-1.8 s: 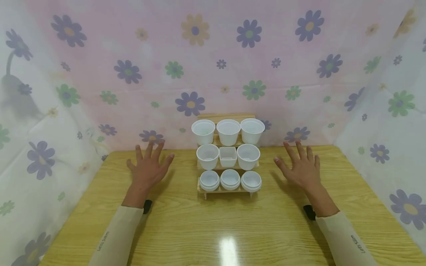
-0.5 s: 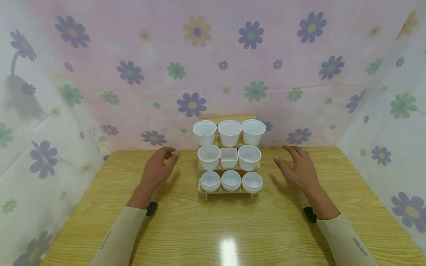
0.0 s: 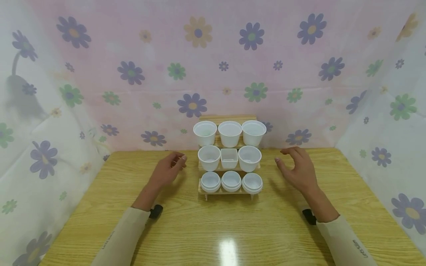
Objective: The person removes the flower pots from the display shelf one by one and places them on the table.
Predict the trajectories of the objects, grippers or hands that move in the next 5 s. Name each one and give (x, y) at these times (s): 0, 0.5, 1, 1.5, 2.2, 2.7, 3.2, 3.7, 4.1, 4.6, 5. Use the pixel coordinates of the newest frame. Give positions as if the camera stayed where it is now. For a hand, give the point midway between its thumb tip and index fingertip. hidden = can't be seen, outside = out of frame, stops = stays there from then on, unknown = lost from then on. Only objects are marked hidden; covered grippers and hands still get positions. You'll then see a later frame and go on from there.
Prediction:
left hand: (182, 157) (190, 163) (194, 167) (198, 174) (199, 179) stops
right hand: (274, 156) (267, 164) (260, 174) (252, 182) (250, 184) (249, 184) (248, 184) (249, 185) (251, 184) (251, 186) (248, 189)

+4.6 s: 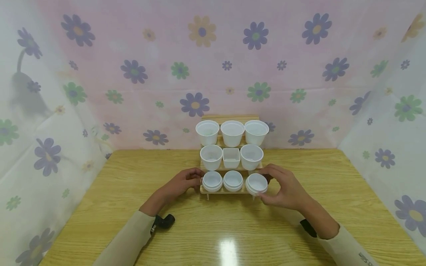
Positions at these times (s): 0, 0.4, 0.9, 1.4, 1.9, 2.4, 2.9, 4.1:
small round white pot: (256, 184) (253, 187) (247, 191) (238, 197) (231, 202) (222, 205) (215, 208) (210, 211)
right hand: (253, 186) (250, 189) (244, 192) (236, 199) (227, 203) (219, 206) (212, 211) (206, 214)

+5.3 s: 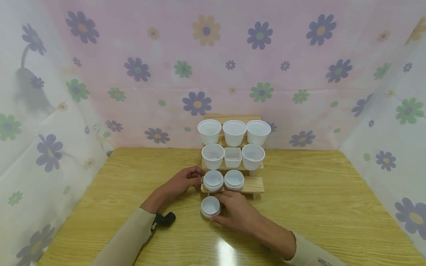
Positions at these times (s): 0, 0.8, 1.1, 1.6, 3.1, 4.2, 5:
small round white pot: (234, 180) (234, 180) (234, 180) (234, 180) (234, 181) (236, 185) (236, 189)
right hand: (207, 208) (215, 206) (225, 198) (233, 187) (231, 182) (231, 186) (231, 190)

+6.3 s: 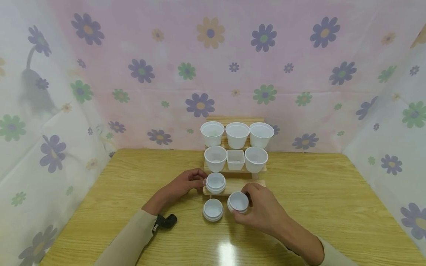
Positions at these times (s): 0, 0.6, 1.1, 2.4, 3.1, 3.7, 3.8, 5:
small round white pot: (238, 202) (238, 207) (237, 209) (235, 209) stops
right hand: (234, 205) (234, 210) (233, 212) (231, 211) (231, 200) (226, 192) (225, 191) (214, 187)

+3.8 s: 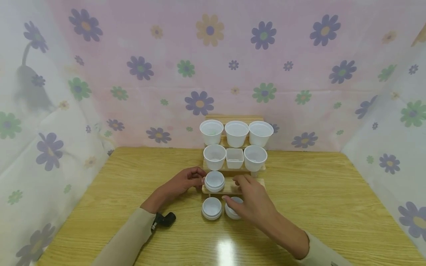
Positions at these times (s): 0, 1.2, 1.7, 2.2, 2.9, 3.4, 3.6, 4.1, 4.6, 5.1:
small round white pot: (214, 182) (214, 182) (214, 181) (215, 181) (220, 183) (226, 183) (229, 184) (236, 186) (245, 189) (252, 193)
right hand: (224, 189) (213, 185) (211, 182) (210, 182) (214, 184) (221, 185) (225, 187) (232, 190) (241, 191) (247, 196)

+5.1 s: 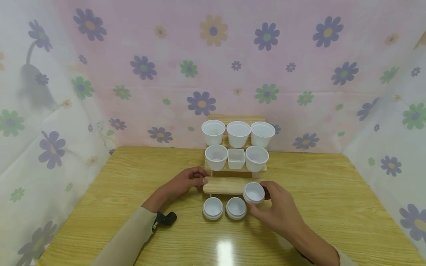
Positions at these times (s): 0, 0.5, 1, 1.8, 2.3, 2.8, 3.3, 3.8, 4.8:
small round white pot: (254, 193) (258, 198) (257, 201) (257, 206) stops
right hand: (248, 196) (254, 200) (253, 203) (254, 207) (253, 208) (254, 208) (254, 208) (254, 209) (262, 190)

